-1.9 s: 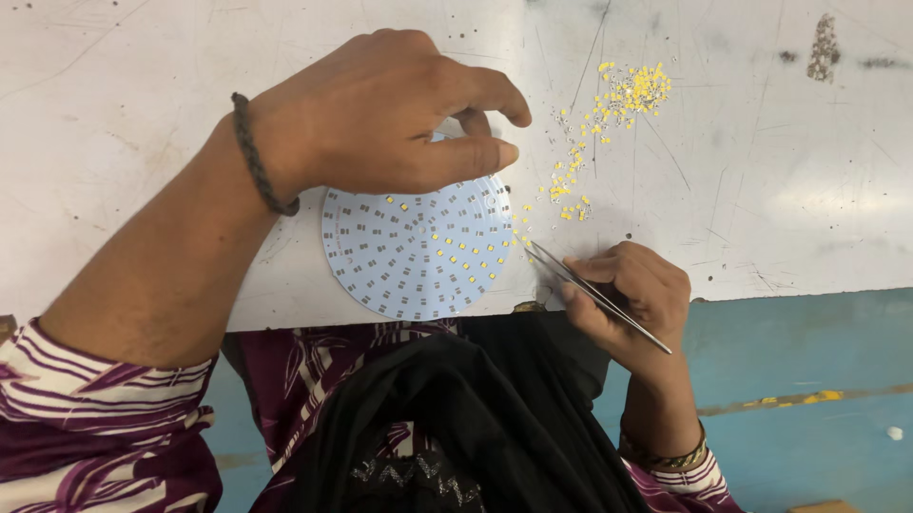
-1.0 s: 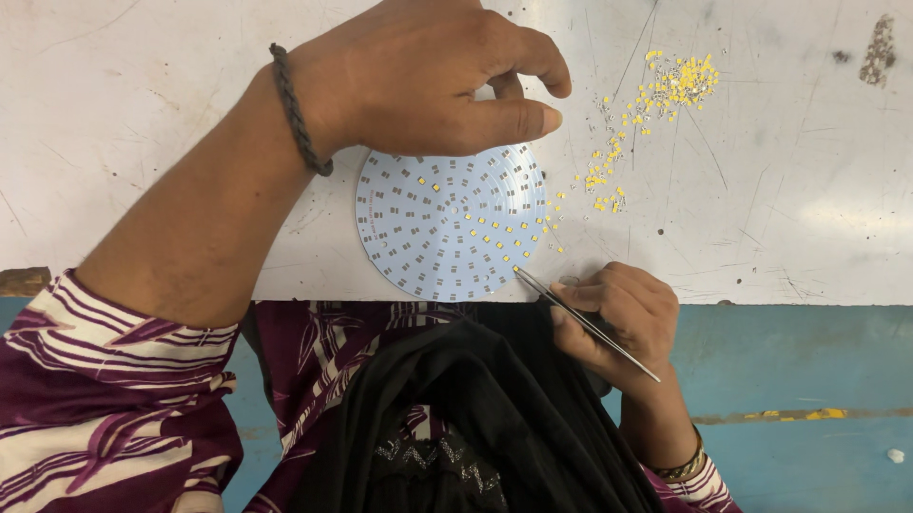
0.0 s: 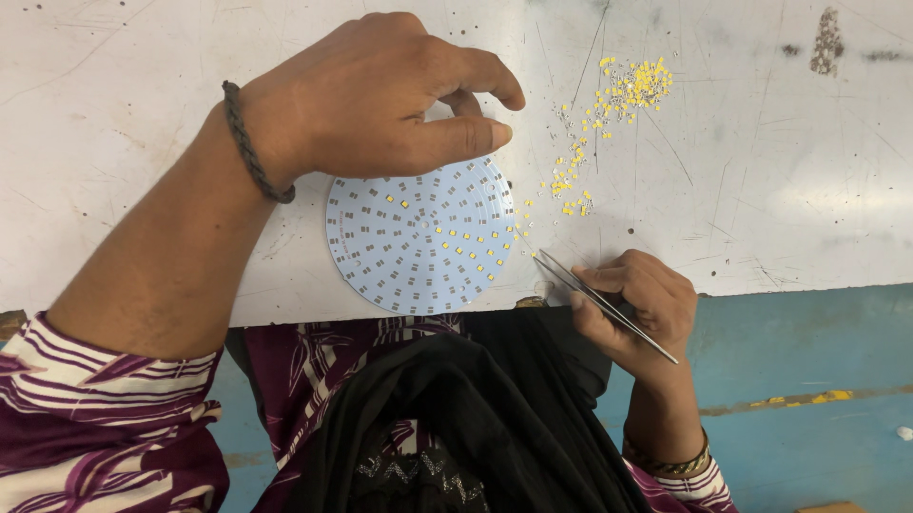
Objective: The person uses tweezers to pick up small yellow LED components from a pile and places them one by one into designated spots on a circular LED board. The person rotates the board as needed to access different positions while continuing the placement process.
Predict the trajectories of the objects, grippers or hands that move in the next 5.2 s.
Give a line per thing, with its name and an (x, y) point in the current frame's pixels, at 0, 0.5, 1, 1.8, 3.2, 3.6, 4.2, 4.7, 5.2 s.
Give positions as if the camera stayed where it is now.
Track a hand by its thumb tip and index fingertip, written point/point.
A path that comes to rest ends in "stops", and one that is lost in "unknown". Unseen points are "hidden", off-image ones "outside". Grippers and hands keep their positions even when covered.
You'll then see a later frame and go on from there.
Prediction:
metal tweezers: (606, 306) (605, 307) (605, 308) (602, 304) (606, 315) (498, 331) (534, 320) (587, 269) (582, 266)
left hand: (493, 139)/(504, 101) (491, 138)/(503, 102) (491, 142)/(501, 102) (491, 146)/(508, 100) (483, 133)/(488, 99) (480, 134)/(482, 103) (478, 134)/(490, 97) (489, 134)/(500, 94) (490, 135)/(501, 95)
right hand: (568, 289)/(591, 280) (569, 289)/(591, 281) (570, 290)/(591, 280) (569, 286)/(589, 278) (579, 296)/(577, 290) (473, 300)/(490, 295) (507, 282)/(526, 285) (562, 247)/(578, 243) (555, 242)/(570, 237)

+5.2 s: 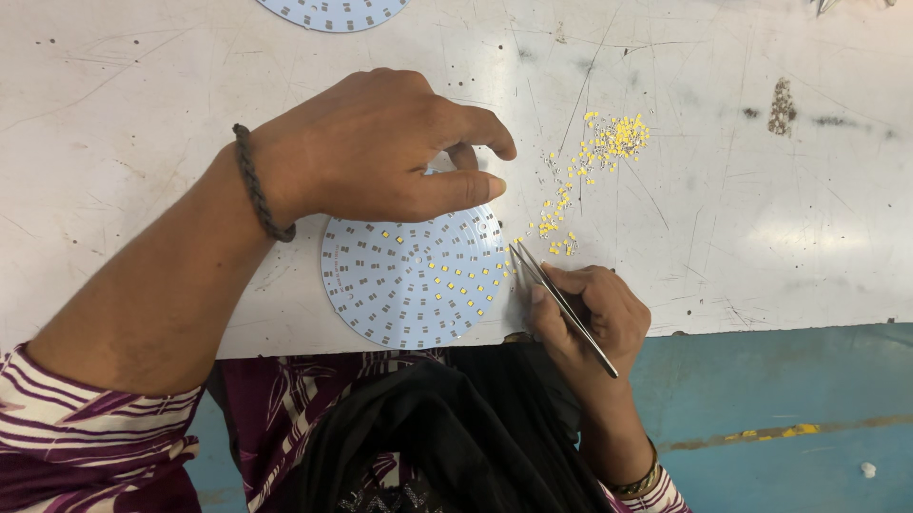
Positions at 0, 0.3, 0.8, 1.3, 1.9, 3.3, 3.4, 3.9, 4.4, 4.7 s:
metal tweezers: (565, 309) (557, 353) (500, 374) (575, 312) (570, 310) (518, 355) (517, 355) (591, 314) (579, 310) (562, 351)
left hand: (483, 191)/(492, 153) (482, 192)/(490, 157) (480, 192)/(485, 157) (483, 188)/(493, 152) (482, 186)/(490, 147) (471, 179)/(477, 144) (470, 179)/(476, 144) (482, 176)/(491, 138) (481, 177)/(492, 136) (477, 179)/(486, 142)
right hand: (540, 286)/(554, 282) (521, 321)/(537, 321) (474, 345)/(491, 340) (553, 286)/(561, 280) (548, 285)/(560, 282) (484, 333)/(501, 324) (484, 332)/(499, 324) (560, 292)/(573, 285) (550, 290)/(564, 281) (526, 318)/(543, 321)

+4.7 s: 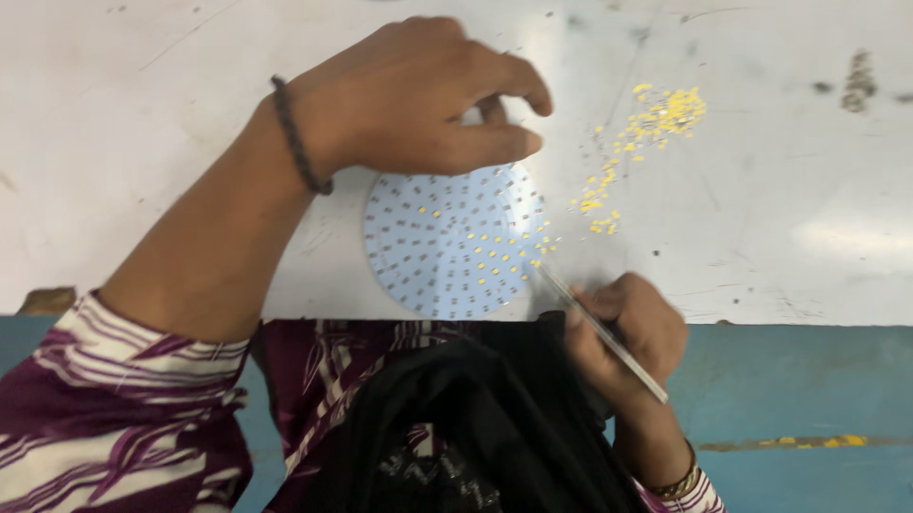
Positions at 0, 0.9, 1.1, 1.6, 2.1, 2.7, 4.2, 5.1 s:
metal tweezers: (603, 335) (628, 301) (615, 299) (618, 294) (610, 294) (559, 370) (612, 310) (570, 336)
right hand: (566, 298)/(584, 303) (594, 276)/(609, 274) (585, 275)/(599, 269) (588, 267)/(606, 263) (583, 271)/(597, 265) (534, 339)/(548, 333) (585, 287)/(606, 289) (539, 311)/(557, 308)

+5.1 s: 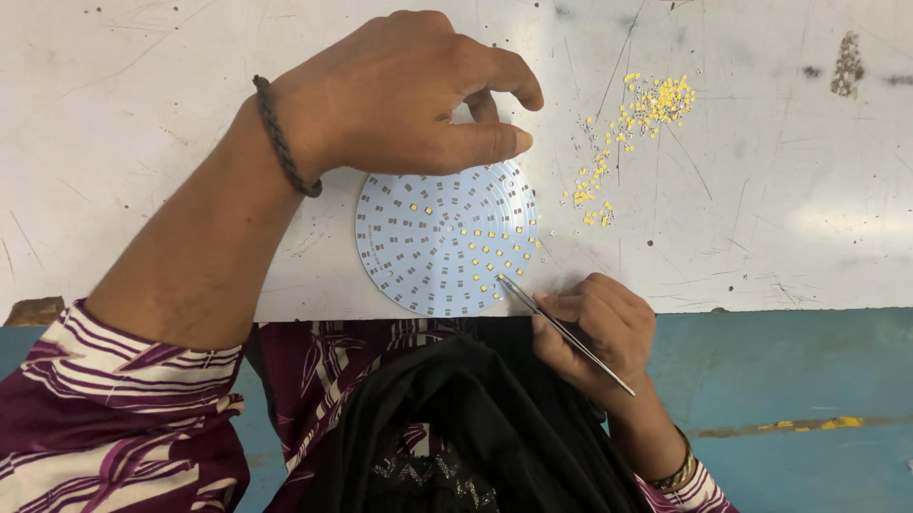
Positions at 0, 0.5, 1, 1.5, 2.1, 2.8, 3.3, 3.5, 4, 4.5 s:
metal tweezers: (566, 335) (609, 323) (614, 300) (612, 298) (594, 333) (588, 339) (585, 330) (622, 342) (597, 358) (623, 311)
round pale blue LED board: (447, 228) (447, 228) (447, 228) (447, 228) (447, 228) (447, 228) (429, 224) (439, 228) (429, 229) (427, 223)
left hand: (508, 145)/(521, 102) (510, 145)/(526, 100) (515, 143)/(528, 98) (514, 144)/(527, 100) (511, 149)/(525, 104) (507, 146)/(520, 104) (508, 141)/(525, 94) (502, 123)/(511, 75) (491, 98)/(490, 47) (489, 106)/(495, 63)
right hand: (535, 310)/(553, 307) (563, 294)/(583, 292) (581, 277)/(598, 270) (581, 276)/(597, 268) (557, 308)/(577, 306) (554, 320)/(564, 307) (554, 306)/(566, 299) (590, 320)/(591, 314) (587, 356)/(572, 352) (592, 288)/(612, 288)

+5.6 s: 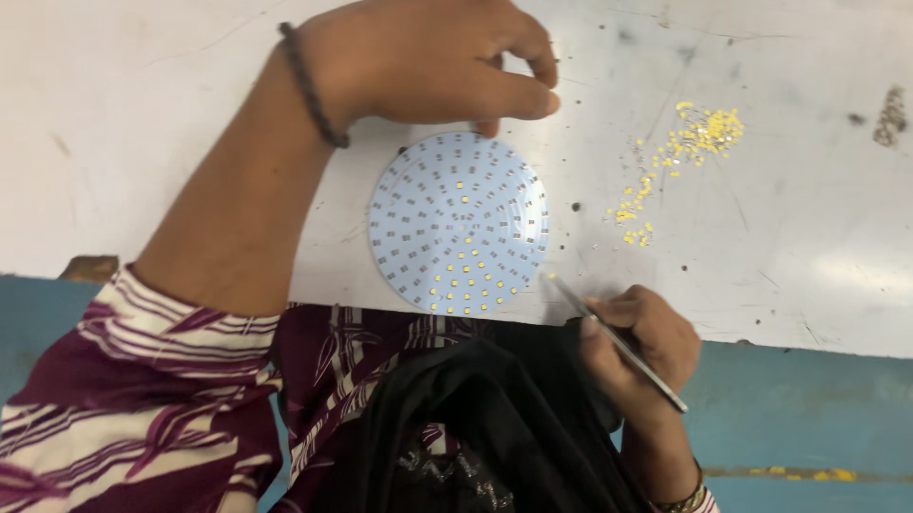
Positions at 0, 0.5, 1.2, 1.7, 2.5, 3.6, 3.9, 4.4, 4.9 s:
metal tweezers: (619, 343) (538, 316) (538, 319) (672, 306) (660, 305) (540, 266) (561, 277) (665, 284) (659, 279)
left hand: (545, 105)/(540, 81) (540, 126)/(534, 106) (528, 135)/(534, 101) (542, 137)/(550, 95) (539, 143)/(548, 103) (542, 142)/(544, 119) (535, 150)/(540, 119) (553, 165)/(563, 121) (547, 161)/(562, 123)
right hand: (582, 310)/(600, 313) (510, 294)/(520, 283) (520, 304)/(530, 287) (650, 278)/(662, 273) (639, 278)/(648, 272) (503, 268)/(504, 244) (532, 272)/(536, 252) (639, 262)/(648, 253) (634, 255)/(644, 247)

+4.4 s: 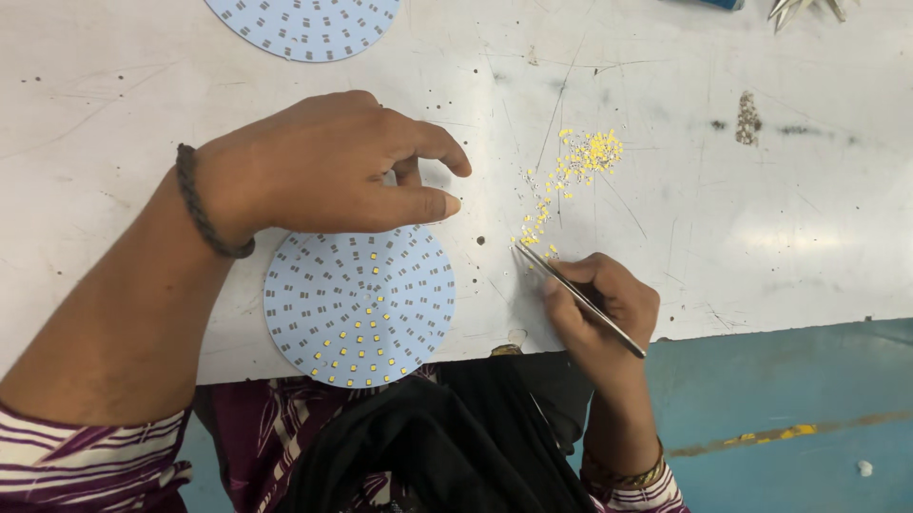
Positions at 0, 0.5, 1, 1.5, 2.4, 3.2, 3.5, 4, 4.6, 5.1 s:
metal tweezers: (581, 299) (574, 295) (419, 338) (391, 348) (566, 307) (557, 314) (551, 315) (548, 314) (464, 362) (418, 353)
left hand: (446, 213)/(455, 165) (440, 210)/(455, 168) (435, 208)/(435, 183) (430, 212)/(429, 184) (451, 212)/(458, 169) (450, 210)/(452, 173) (450, 210)/(456, 170) (448, 209)/(454, 166) (440, 206)/(442, 172) (430, 202)/(427, 180)
right hand: (555, 282)/(562, 272) (548, 276)/(556, 268) (387, 322)/(396, 313) (358, 327)/(374, 322) (546, 283)/(558, 283) (535, 288)/(542, 283) (529, 291)/(538, 285) (524, 291)/(534, 285) (434, 333)/(449, 328) (387, 330)/(400, 320)

